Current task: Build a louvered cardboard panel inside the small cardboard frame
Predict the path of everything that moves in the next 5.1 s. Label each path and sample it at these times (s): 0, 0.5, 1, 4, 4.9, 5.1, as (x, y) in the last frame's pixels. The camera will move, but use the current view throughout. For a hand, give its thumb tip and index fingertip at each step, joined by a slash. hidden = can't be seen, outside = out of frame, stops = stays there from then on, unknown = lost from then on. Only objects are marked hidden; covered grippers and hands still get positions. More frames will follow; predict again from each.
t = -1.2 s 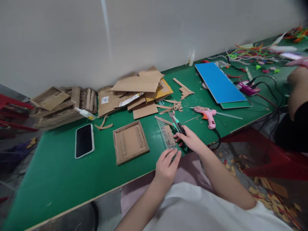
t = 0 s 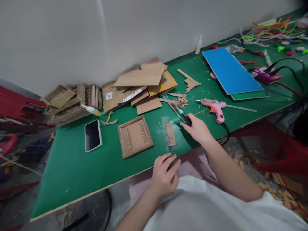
black and green utility knife: (183, 116) (189, 140) (190, 145) (232, 142) (225, 122) (220, 126)
clear plastic ruler: (169, 136) (169, 141) (171, 143) (175, 138) stops
left hand: (174, 169)/(181, 161) (176, 147)/(173, 136) (177, 147)/(175, 139) (185, 147)/(176, 132) stops
right hand: (182, 123)/(185, 121) (182, 143)/(182, 138) (183, 148)/(184, 145) (237, 133)/(206, 129) (231, 127)/(207, 118) (219, 117)/(202, 120)

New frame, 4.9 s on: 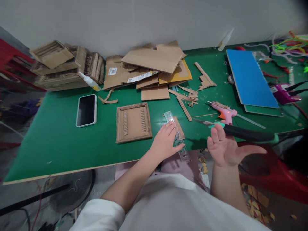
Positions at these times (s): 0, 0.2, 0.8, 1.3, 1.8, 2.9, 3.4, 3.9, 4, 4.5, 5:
black and green utility knife: (239, 132) (233, 135) (202, 125) (197, 126) (196, 131) (192, 138) (191, 139) (195, 146) (197, 149) (204, 161) (208, 169)
right hand: (246, 139)/(217, 122) (234, 126)/(213, 124) (192, 119)/(195, 112) (186, 122)/(187, 114) (184, 125)/(185, 118) (182, 132)/(179, 124) (182, 134)/(179, 126) (185, 141)/(182, 133) (186, 142)/(183, 134) (192, 153)/(190, 144) (194, 157)/(190, 150)

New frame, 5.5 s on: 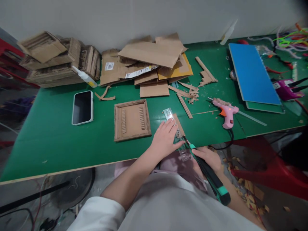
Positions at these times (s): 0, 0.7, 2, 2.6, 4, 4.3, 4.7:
black and green utility knife: (207, 172) (198, 143) (191, 137) (193, 137) (194, 143) stops
right hand: (195, 159)/(192, 151) (189, 138)/(189, 130) (182, 131)/(179, 123) (183, 132)/(181, 123) (183, 134)/(181, 126) stops

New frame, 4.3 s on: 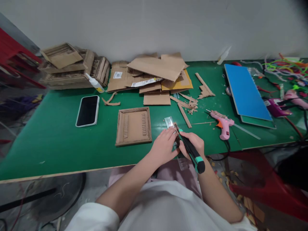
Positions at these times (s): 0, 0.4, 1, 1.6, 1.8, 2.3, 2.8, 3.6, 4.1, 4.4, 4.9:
black and green utility knife: (191, 150) (191, 151) (192, 150) (192, 149) (192, 150) (192, 150) (193, 152) (207, 155) (230, 146) (228, 149) (226, 149)
right hand: (182, 142)/(180, 133) (182, 142)/(180, 135) (182, 142)/(181, 133) (182, 142)/(180, 133) (182, 142)/(180, 134) (182, 142)/(181, 134) (183, 144)/(181, 135) (193, 145)/(198, 136) (224, 137)/(234, 132) (223, 139)/(231, 133) (223, 139)/(229, 134)

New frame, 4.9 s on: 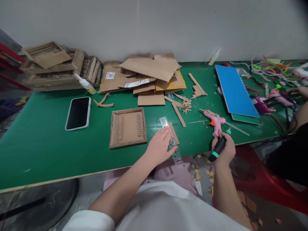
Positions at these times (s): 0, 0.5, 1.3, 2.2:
black and green utility knife: (219, 146) (208, 145) (187, 142) (188, 150)

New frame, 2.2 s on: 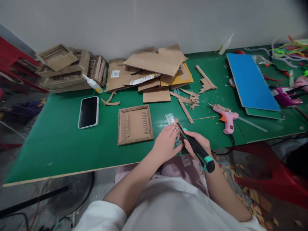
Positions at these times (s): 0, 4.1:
black and green utility knife: (197, 148) (184, 123)
clear plastic ruler: (178, 139) (173, 134)
left hand: (182, 144)/(181, 131) (182, 172)/(184, 156)
right hand: (187, 142)/(185, 133) (198, 191)/(184, 179)

